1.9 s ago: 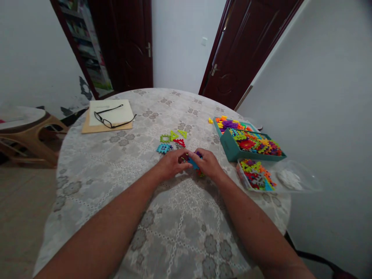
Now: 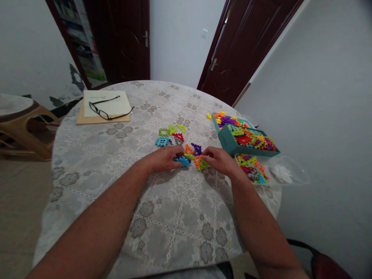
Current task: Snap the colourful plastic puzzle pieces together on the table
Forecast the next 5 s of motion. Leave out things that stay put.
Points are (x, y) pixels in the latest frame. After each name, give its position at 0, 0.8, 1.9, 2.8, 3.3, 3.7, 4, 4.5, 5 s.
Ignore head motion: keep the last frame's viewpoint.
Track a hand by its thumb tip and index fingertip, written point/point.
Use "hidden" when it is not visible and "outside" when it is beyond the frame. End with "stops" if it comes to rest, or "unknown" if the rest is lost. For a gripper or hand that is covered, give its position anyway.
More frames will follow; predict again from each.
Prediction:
blue gear piece stack: (183, 161) (181, 161) (180, 163) (179, 159) (178, 158) (182, 150) (228, 126) (257, 134) hidden
lime green gear piece: (187, 157) (180, 157) (179, 158) hidden hidden hidden hidden hidden hidden
left hand: (179, 166)/(183, 162) (178, 167)/(182, 164) (173, 168)/(178, 163) (173, 162)/(177, 159) (173, 161)/(177, 155) (177, 154)/(178, 150) (172, 141)/(171, 140) (158, 136)/(158, 134) (166, 149)/(166, 143)
right hand: (204, 157)/(203, 158) (208, 146)/(205, 146) (182, 146)/(178, 144) (189, 149)/(186, 146) (184, 154)/(186, 161) (188, 155)/(184, 143) (231, 129)/(231, 121) (257, 134)/(262, 134) (225, 139)/(223, 133)

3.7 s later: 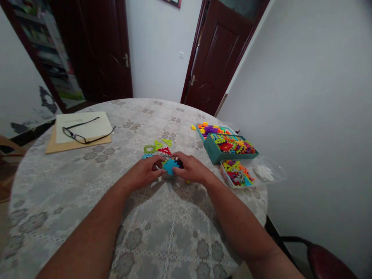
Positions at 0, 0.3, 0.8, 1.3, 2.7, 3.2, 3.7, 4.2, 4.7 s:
blue gear piece stack: (170, 166) (210, 137) (237, 140) hidden hidden hidden hidden hidden hidden
light blue square piece: (148, 157) (148, 157) (148, 157) (148, 157) (181, 167) (185, 163) (177, 169) (202, 148) hidden
purple square piece: hidden hidden (153, 163) (153, 163) (152, 162) (170, 163) (176, 172) (196, 152) hidden
left hand: (164, 171)/(165, 166) (158, 159)/(157, 157) (143, 155)/(144, 153) (153, 167)/(153, 160) (153, 164)/(153, 156) (168, 169)/(166, 168) (172, 172)/(165, 174) (173, 172)/(169, 170) (169, 188)/(173, 176)
right hand: (175, 170)/(170, 158) (213, 139)/(212, 132) (238, 141)/(242, 139) (208, 149)/(206, 144) (185, 170)/(182, 169) (190, 164)/(188, 163) (179, 174)/(177, 171) (202, 152)/(200, 151) (237, 139)/(237, 139)

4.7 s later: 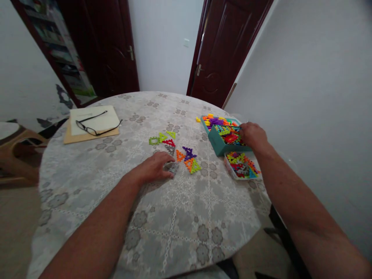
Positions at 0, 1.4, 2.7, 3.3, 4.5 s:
lime green triangle piece: (196, 167) (179, 170) (179, 172) (179, 173) (179, 170)
orange triangle piece: (189, 164) hidden (187, 168) (180, 168) (181, 168)
right hand: (241, 131)/(241, 131) (185, 173)/(180, 165) (193, 171)/(192, 169) (188, 171)/(186, 173) (186, 151)/(189, 150)

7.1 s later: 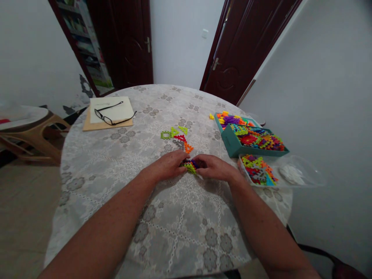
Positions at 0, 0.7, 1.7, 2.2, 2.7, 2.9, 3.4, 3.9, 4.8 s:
lime green square piece: (166, 135) (166, 135) (166, 135) (166, 135) (166, 135) (166, 135) (174, 140) (182, 152) (188, 148)
lime green triangle piece: (190, 167) (202, 161) (271, 171) hidden hidden hidden hidden hidden hidden
purple triangle piece: (196, 164) (205, 157) (257, 173) (279, 180) stops
orange triangle piece: (188, 147) (188, 147) (188, 147) (188, 147) (188, 147) (188, 147) (191, 161) (195, 170) (195, 170)
left hand: (184, 169)/(190, 162) (184, 164)/(191, 154) (185, 159)/(186, 156) (166, 148)/(165, 139) (171, 152)/(172, 146) (171, 153)/(173, 146) (178, 160)/(180, 152) (179, 158)/(179, 153) (180, 152)/(186, 147)
right hand: (196, 171)/(190, 167) (206, 166)/(206, 161) (286, 165)/(276, 165) (200, 161)/(196, 155) (181, 137)/(186, 129) (174, 134)/(178, 127) (179, 142)/(180, 138) (188, 151)/(188, 147) (190, 146)/(188, 144)

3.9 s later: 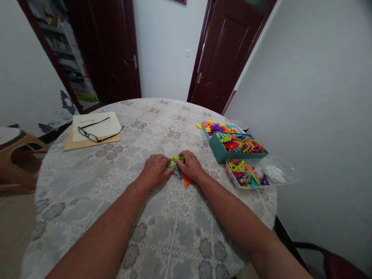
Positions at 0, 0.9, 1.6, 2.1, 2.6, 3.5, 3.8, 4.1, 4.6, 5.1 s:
lime green square piece: (173, 164) (178, 159) (226, 137) hidden hidden hidden hidden hidden hidden hidden
orange triangle piece: (186, 181) (186, 181) (186, 181) (186, 180) (189, 170) (182, 171) (183, 173) (178, 175) stops
red triangle piece: (186, 164) (186, 164) (186, 164) (186, 164) (186, 164) (186, 164) (186, 164) (186, 164) (188, 164) (180, 170)
left hand: (171, 170)/(171, 164) (171, 164)/(176, 158) (175, 174)/(177, 166) (174, 180)/(176, 173) (175, 175)/(173, 171) (169, 174)/(173, 173) (169, 172)/(172, 172) (175, 176)/(177, 173) (177, 175)/(178, 174) (175, 174)/(178, 167)
right hand: (179, 161)/(179, 158) (180, 156)/(178, 155) (233, 132)/(233, 133) (189, 176)/(192, 175) (187, 172)/(188, 172) (184, 175)/(179, 173) (188, 176)/(181, 174) (183, 177)/(181, 173) (188, 168)/(193, 166) (186, 172)/(183, 170)

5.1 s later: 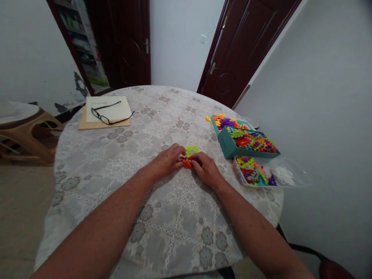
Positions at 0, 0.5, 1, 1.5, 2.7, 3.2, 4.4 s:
lime green triangle piece: (189, 151) (188, 150) (187, 158) (187, 161) hidden hidden hidden
lime green triangle piece: (195, 149) (195, 149) (195, 149) (195, 149) (189, 162) (186, 159) hidden
right hand: (193, 162)/(190, 161) (194, 159)/(186, 155) (195, 162)/(189, 161) (192, 163)/(188, 155) (196, 163)/(191, 160) (189, 167)/(185, 159) (262, 162)/(259, 160)

